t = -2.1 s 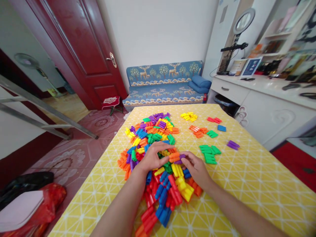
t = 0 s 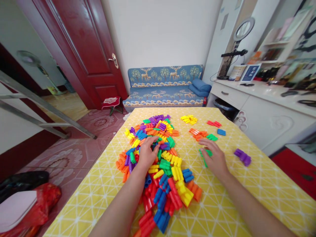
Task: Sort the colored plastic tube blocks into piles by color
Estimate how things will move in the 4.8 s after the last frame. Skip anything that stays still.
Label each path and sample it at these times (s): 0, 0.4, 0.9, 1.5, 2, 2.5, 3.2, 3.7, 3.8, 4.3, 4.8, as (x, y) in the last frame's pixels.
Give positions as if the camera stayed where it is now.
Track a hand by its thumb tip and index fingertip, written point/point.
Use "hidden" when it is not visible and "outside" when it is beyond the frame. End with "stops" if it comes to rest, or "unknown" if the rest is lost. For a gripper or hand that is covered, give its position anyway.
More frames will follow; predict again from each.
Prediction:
orange tube block: (175, 133) (174, 133) (180, 138) (189, 133) (191, 135) stops
green tube block: (212, 138) (212, 138) (212, 138) (212, 138) (210, 138) (201, 146) (202, 147) (202, 147) (202, 147) (202, 147) hidden
green tube block: (171, 142) (171, 142) (171, 142) (171, 142) (171, 142) (171, 142) (171, 141) (171, 144) (170, 145) (175, 145) (192, 147)
left hand: (158, 145)/(160, 138) (158, 145)/(162, 142) (158, 145)/(162, 143) (159, 145)/(162, 143) (159, 145)/(163, 143) (159, 145)/(162, 143) (159, 145)/(163, 144) (164, 146)/(162, 136) (166, 148)/(164, 136) (161, 144)/(160, 141) (160, 143)/(160, 145)
right hand: (203, 148)/(199, 142) (177, 141)/(173, 130) (180, 139)/(179, 134) (185, 137)/(185, 132) (211, 140)/(212, 134) (196, 148)/(197, 142) (169, 147)/(169, 136) (166, 147)/(166, 142) (166, 147)/(164, 144) (170, 146)/(170, 141) (188, 147)/(187, 146)

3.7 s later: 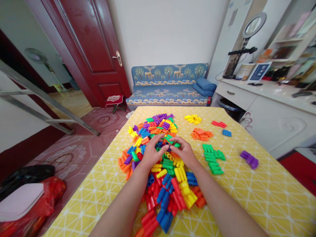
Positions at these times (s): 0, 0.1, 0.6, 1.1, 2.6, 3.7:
green tube block: (175, 144) (174, 145) (179, 145) (196, 148) (201, 145) (201, 145)
blue tube blocks: (192, 178) (192, 178) (192, 178) (192, 178) (192, 178) (191, 155)
left hand: (168, 146)/(166, 135) (170, 147)/(168, 136) (165, 143)/(164, 140) (164, 142)/(163, 144) (172, 154)/(176, 152) (167, 149)/(172, 143)
right hand: (170, 147)/(170, 141) (170, 147)/(168, 143) (174, 145)/(173, 141) (192, 147)/(191, 146) (192, 169)/(188, 163) (191, 158)/(191, 154)

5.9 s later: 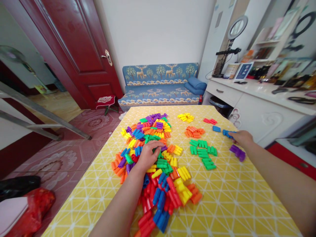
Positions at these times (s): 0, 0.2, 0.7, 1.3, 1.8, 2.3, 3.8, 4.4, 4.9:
left hand: (160, 147)/(166, 147) (160, 148)/(165, 147) (159, 147)/(164, 145) (159, 146)/(163, 144) (165, 152)/(169, 149) stops
right hand: (228, 131)/(231, 135) (227, 131)/(232, 130) (216, 132)/(218, 136) (174, 155)/(166, 146) (170, 153)/(169, 151) stops

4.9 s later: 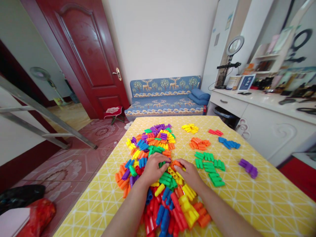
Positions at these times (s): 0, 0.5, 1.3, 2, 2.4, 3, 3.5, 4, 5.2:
orange tube block: (176, 165) (176, 164) (176, 165) (172, 166) (194, 146) (205, 143) stops
purple tube block: hidden hidden hidden hidden (169, 161) (169, 159) (167, 160) (168, 165) (177, 164)
left hand: (169, 164)/(173, 162) (169, 164)/(173, 162) (169, 165)/(173, 162) (170, 166)/(173, 164) (169, 164)/(172, 162) (168, 162)/(170, 162) (159, 155)/(162, 153) (162, 160)/(164, 156) (162, 158)/(167, 152)
right hand: (175, 166)/(173, 164) (175, 166)/(173, 164) (176, 166)/(173, 163) (173, 168)/(173, 165) (192, 148)/(194, 146) (206, 143)/(208, 145) (180, 156)/(178, 153) (168, 166)/(167, 164) (165, 174)/(161, 164)

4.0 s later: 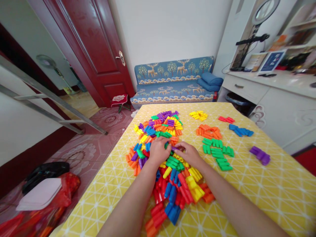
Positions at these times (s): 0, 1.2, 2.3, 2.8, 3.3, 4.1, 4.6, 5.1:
purple tube block: (175, 149) (185, 148) stops
blue tube block: hidden hidden hidden (172, 141) (172, 143) (233, 127) (232, 133) (232, 133)
green tube block: hidden (175, 156) (174, 154) (178, 154) (183, 155) (183, 155) (183, 155) (178, 145)
left hand: (170, 144)/(171, 140) (170, 142)/(175, 137) (172, 143)/(178, 139) (173, 144)/(175, 138) (170, 148)/(175, 135) (175, 146)/(176, 136) (174, 146)/(176, 142) (176, 149)/(179, 144)
right hand: (175, 150)/(174, 148) (172, 157)/(168, 148) (172, 156)/(169, 148) (177, 144)/(176, 142) (175, 147)/(174, 142) (233, 130)/(235, 127) (196, 150)/(195, 141) (177, 149)/(177, 144)

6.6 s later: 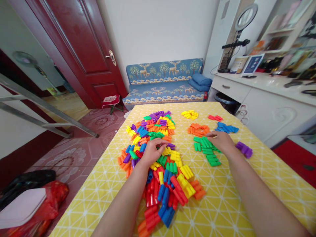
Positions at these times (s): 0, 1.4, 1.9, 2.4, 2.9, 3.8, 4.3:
purple tube block: (171, 146) (172, 148) (236, 139) (235, 146) stops
yellow tube block: (175, 155) (175, 155) (175, 155) (175, 155) (175, 155) (174, 144) (170, 142)
yellow tube block: (166, 151) (166, 151) (166, 151) (166, 151) (167, 152) (165, 144) (165, 143)
left hand: (165, 145)/(169, 145) (170, 148)/(168, 150) (169, 145)/(168, 150) (168, 145)/(168, 150) (168, 145)/(168, 148) (164, 146)/(167, 138) (166, 145)/(168, 139)
right hand: (208, 137)/(206, 137) (170, 151)/(165, 144) (232, 139)/(232, 134) (231, 146)/(230, 142) (182, 159)/(179, 148) (170, 147)/(171, 136) (168, 148)/(168, 135)

